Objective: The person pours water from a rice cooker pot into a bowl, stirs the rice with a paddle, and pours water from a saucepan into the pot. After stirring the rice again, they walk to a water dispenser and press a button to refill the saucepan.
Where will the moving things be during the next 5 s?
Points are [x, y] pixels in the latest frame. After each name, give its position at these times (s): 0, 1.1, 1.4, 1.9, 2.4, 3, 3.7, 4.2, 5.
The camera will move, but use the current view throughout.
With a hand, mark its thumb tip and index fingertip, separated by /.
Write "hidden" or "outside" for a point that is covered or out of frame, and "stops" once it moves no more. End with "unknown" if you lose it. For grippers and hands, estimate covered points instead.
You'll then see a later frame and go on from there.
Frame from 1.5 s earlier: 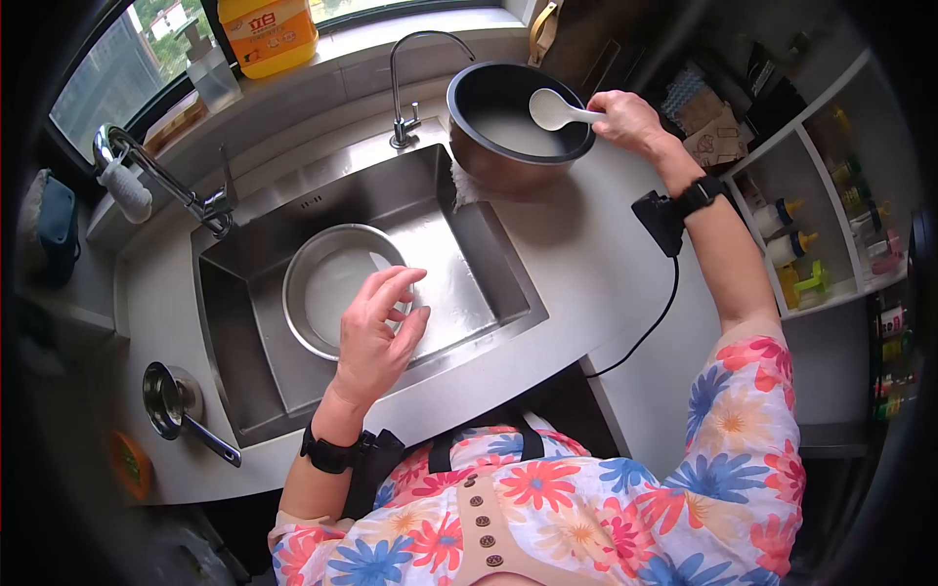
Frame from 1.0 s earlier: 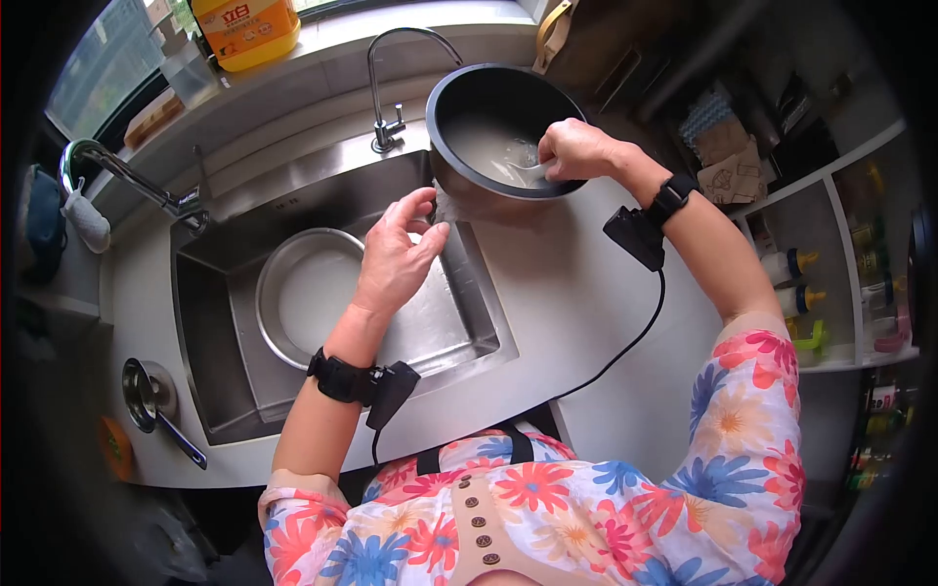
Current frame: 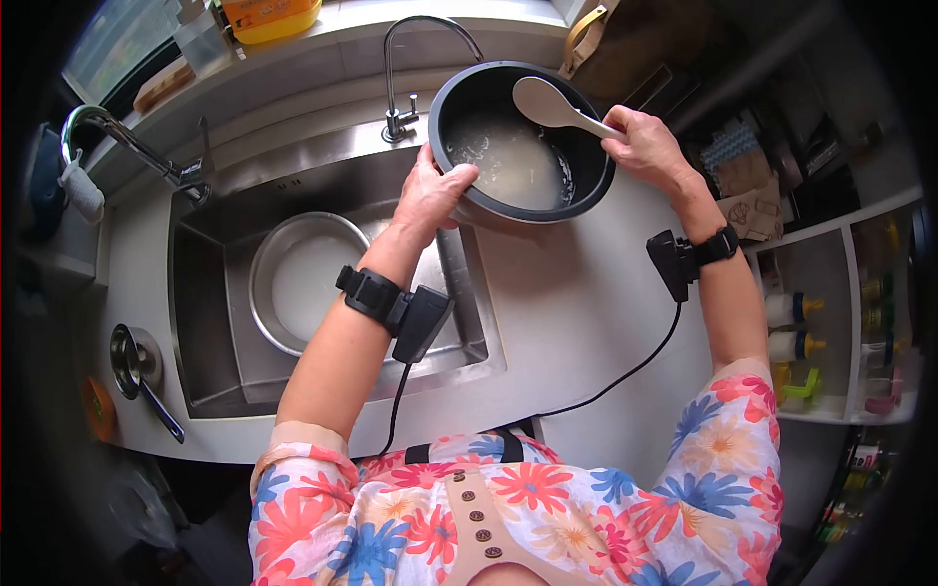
rice cooker inner pot: [520, 144] [481, 182] [418, 244] [363, 287] [355, 293] [350, 299] [340, 301] [371, 290] [339, 307]
white plastic rice paddle: [560, 111] [524, 132] [446, 153] [336, 194] [316, 208] [297, 218] [281, 226] [275, 232] [265, 242]
left hand: [473, 172]/[449, 150] [426, 230]/[427, 202] [380, 299]/[392, 282] [352, 345]/[364, 321] [351, 353]/[365, 326] [347, 356]/[362, 329] [347, 362]/[359, 335] stops
right hand: [613, 142]/[609, 132] [568, 185]/[566, 173] [506, 215]/[505, 199] [396, 243]/[404, 224] [372, 250]/[382, 230] [349, 258]/[361, 236] [331, 265]/[345, 240] unknown

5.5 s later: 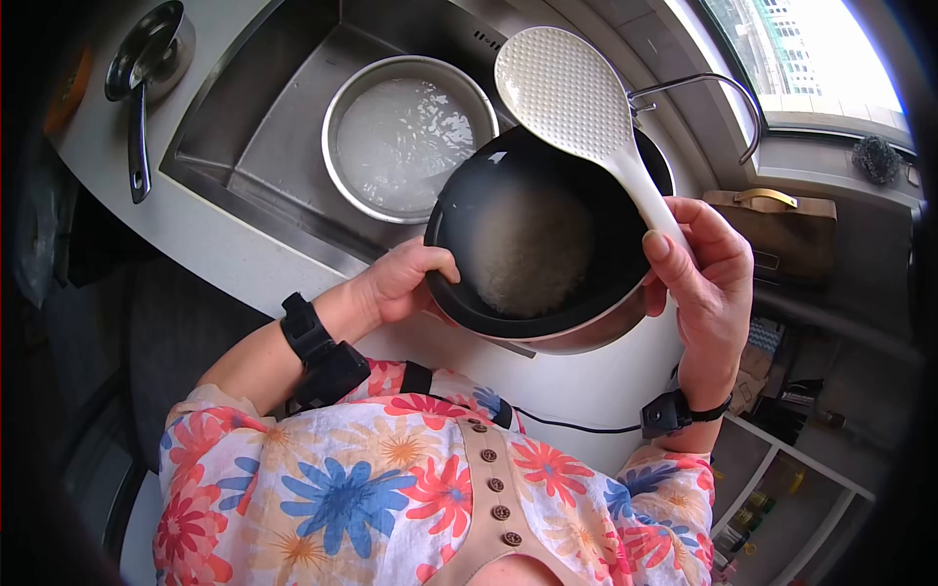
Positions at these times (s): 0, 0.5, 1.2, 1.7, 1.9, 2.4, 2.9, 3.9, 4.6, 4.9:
white plastic rice paddle: [589, 122] [578, 124] [555, 128] [549, 126] [547, 126] [547, 124] [550, 120] [553, 113] [573, 107] [576, 109]
right hand: [650, 233]/[647, 209] [642, 235]/[637, 209] [618, 237]/[616, 210] [612, 235]/[611, 208] [612, 235]/[610, 208] [612, 236]/[610, 208] [614, 234]/[612, 206] [618, 232]/[616, 198] [637, 233]/[631, 203] [640, 234]/[631, 206]

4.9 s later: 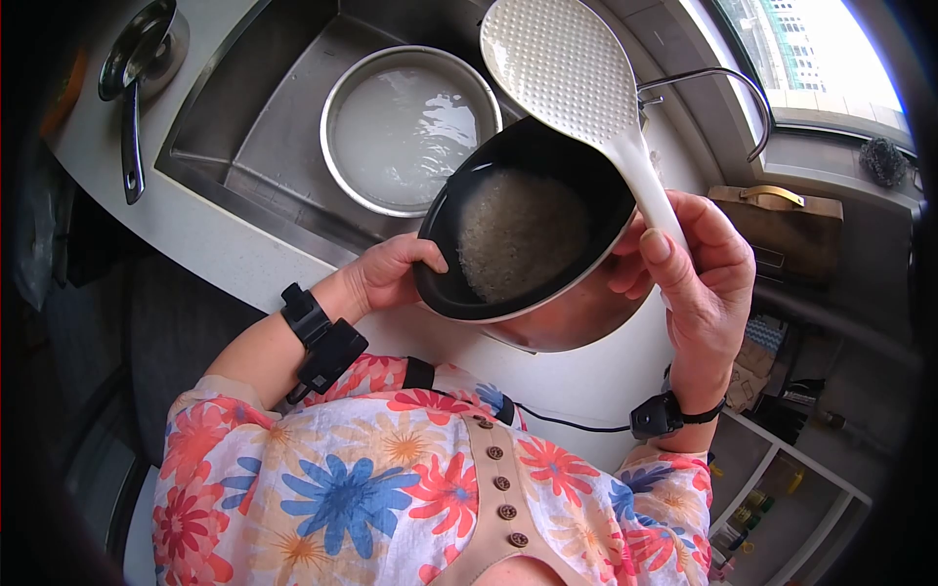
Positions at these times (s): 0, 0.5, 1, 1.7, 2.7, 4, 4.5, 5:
white plastic rice paddle: [585, 103] [667, 114] [680, 154] hidden hidden hidden hidden hidden
right hand: [651, 237]/[641, 206] [699, 243]/[690, 208] [684, 225]/[679, 216] [636, 240]/[636, 245] [635, 230]/[625, 225] [623, 268]/[617, 258] [628, 250]/[621, 239] [637, 244]/[624, 236]

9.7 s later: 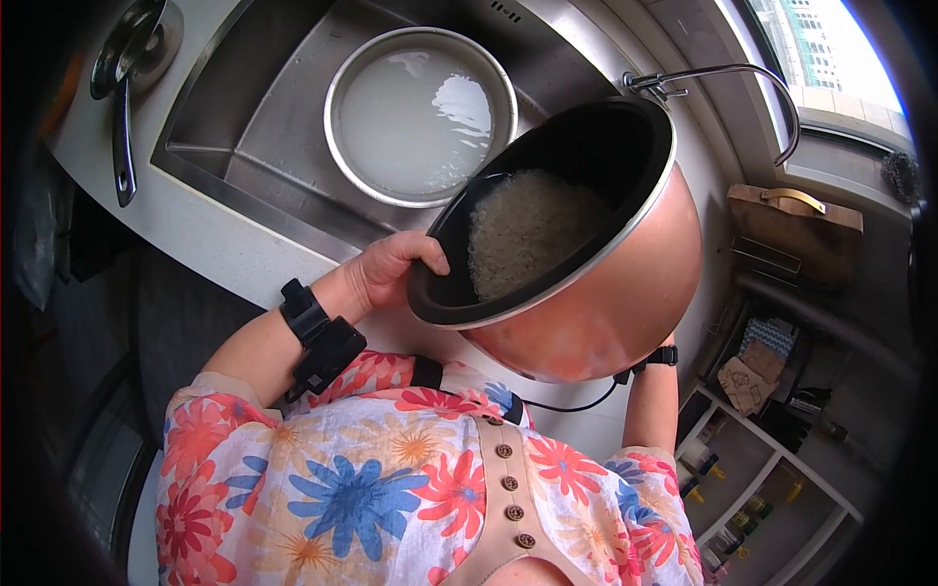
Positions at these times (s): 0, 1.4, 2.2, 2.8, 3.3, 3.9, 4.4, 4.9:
rice cooker inner pot: [557, 237] [558, 238] [558, 238] [549, 231] [606, 244] [659, 299] [669, 288] [681, 297]
white plastic rice paddle: hidden hidden hidden [667, 186] [725, 293] [720, 370] [740, 340] [697, 293]
right hand: [651, 238]/[637, 229] [641, 239]/[631, 233] [636, 239]/[628, 235] [648, 234]/[647, 229] [701, 330]/[696, 310] [692, 394]/[691, 378] [716, 383]/[723, 367] [701, 341]/[705, 325]

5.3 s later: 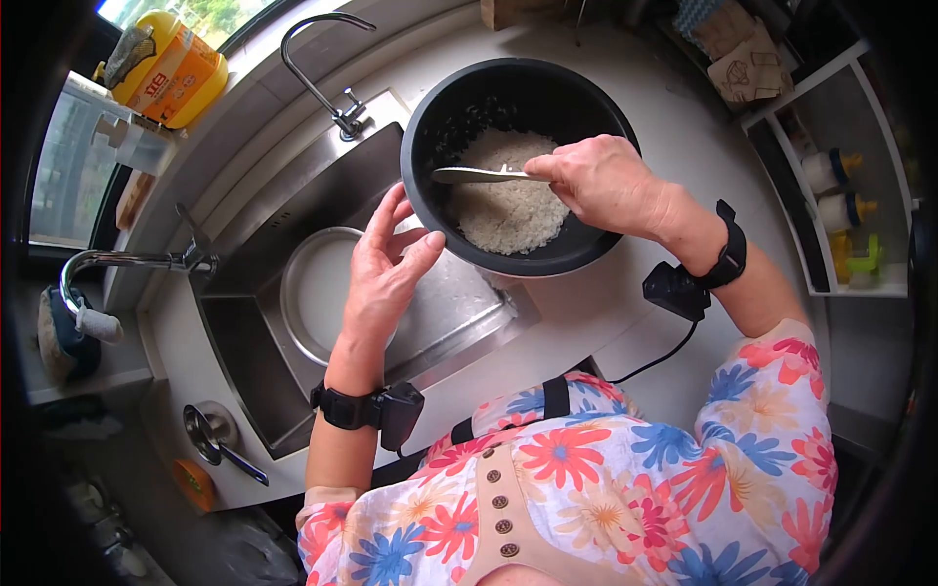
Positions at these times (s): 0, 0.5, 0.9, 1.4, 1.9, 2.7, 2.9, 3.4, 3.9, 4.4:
white plastic rice paddle: [484, 176] [508, 129] [491, 163] [488, 187] [519, 136] [489, 134] [484, 203] [502, 201] [549, 114] [497, 141]
left hand: [444, 236]/[409, 186] [420, 274]/[391, 225] [401, 302]/[378, 257] [396, 312]/[377, 269] [405, 315]/[386, 272] [400, 327]/[385, 286] [400, 331]/[385, 289] [351, 376]/[333, 339] [247, 440]/[228, 410] [215, 484]/[204, 469]
right hand: [563, 172]/[543, 167] [578, 146]/[564, 139] [577, 170]/[557, 163] [569, 178]/[539, 170] [592, 146]/[570, 140] [565, 148]/[544, 138] [567, 187]/[532, 182] [582, 187]/[553, 183] [604, 139]/[595, 129] [560, 153]/[548, 150]

